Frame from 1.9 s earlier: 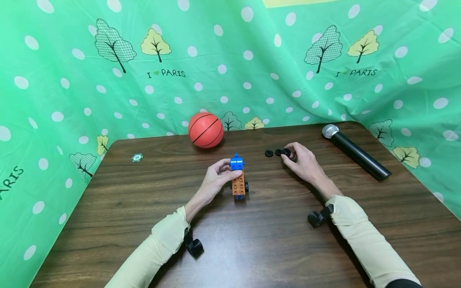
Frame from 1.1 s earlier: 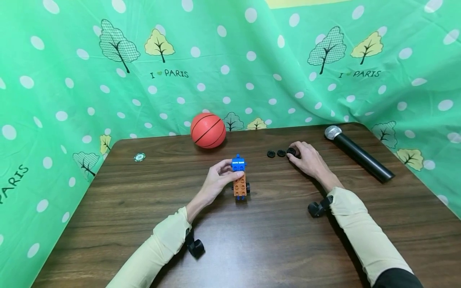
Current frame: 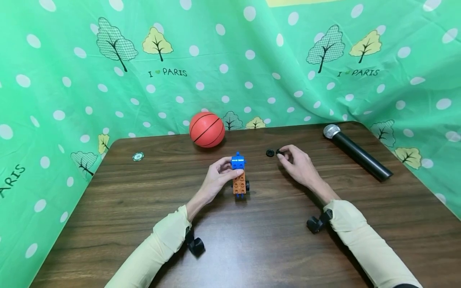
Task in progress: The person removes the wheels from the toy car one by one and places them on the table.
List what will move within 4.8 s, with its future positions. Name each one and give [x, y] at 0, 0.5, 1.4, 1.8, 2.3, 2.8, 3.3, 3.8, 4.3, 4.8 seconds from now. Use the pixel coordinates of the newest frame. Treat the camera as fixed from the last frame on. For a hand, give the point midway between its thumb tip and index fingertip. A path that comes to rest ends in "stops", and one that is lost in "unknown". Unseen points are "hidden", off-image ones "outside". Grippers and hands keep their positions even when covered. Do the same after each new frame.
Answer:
orange and blue toy block car: [239, 176] [239, 174] [238, 165] [237, 165] [239, 168] [240, 168] [239, 169] stops
small black toy wheel: [248, 186] [249, 184] hidden hidden hidden hidden hidden [255, 172] [261, 169] [268, 166]
right hand: [287, 154] [255, 178] [254, 171] [253, 173] [255, 176] [256, 178] [255, 178] [258, 172] [266, 169] [273, 167]

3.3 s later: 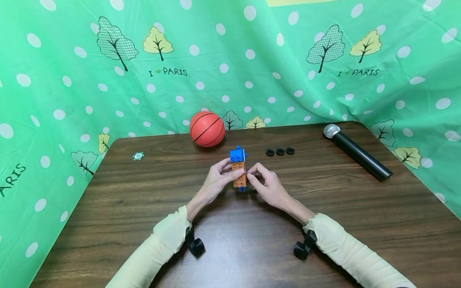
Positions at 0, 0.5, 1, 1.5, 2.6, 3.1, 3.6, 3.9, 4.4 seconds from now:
small black toy wheel: hidden [255, 171] [261, 168] [269, 166] [290, 157] [297, 151] [300, 150] stops
right hand: [255, 177] [259, 171] [266, 169] [273, 167] [296, 157] [303, 152] [306, 150] stops

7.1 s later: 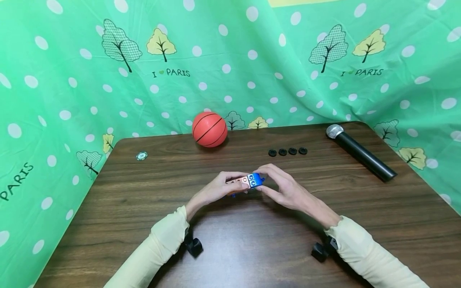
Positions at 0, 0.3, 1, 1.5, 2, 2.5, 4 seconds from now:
orange and blue toy block car: [245, 182] [245, 178] [246, 178] [243, 177] [240, 173] [239, 168] [235, 166]
left hand: [256, 181] [250, 176] [240, 180] [237, 179] [235, 174] [233, 168] [229, 166]
right hand: [263, 182] [268, 180] [269, 180] [265, 179] [263, 174] [259, 168] [253, 164]

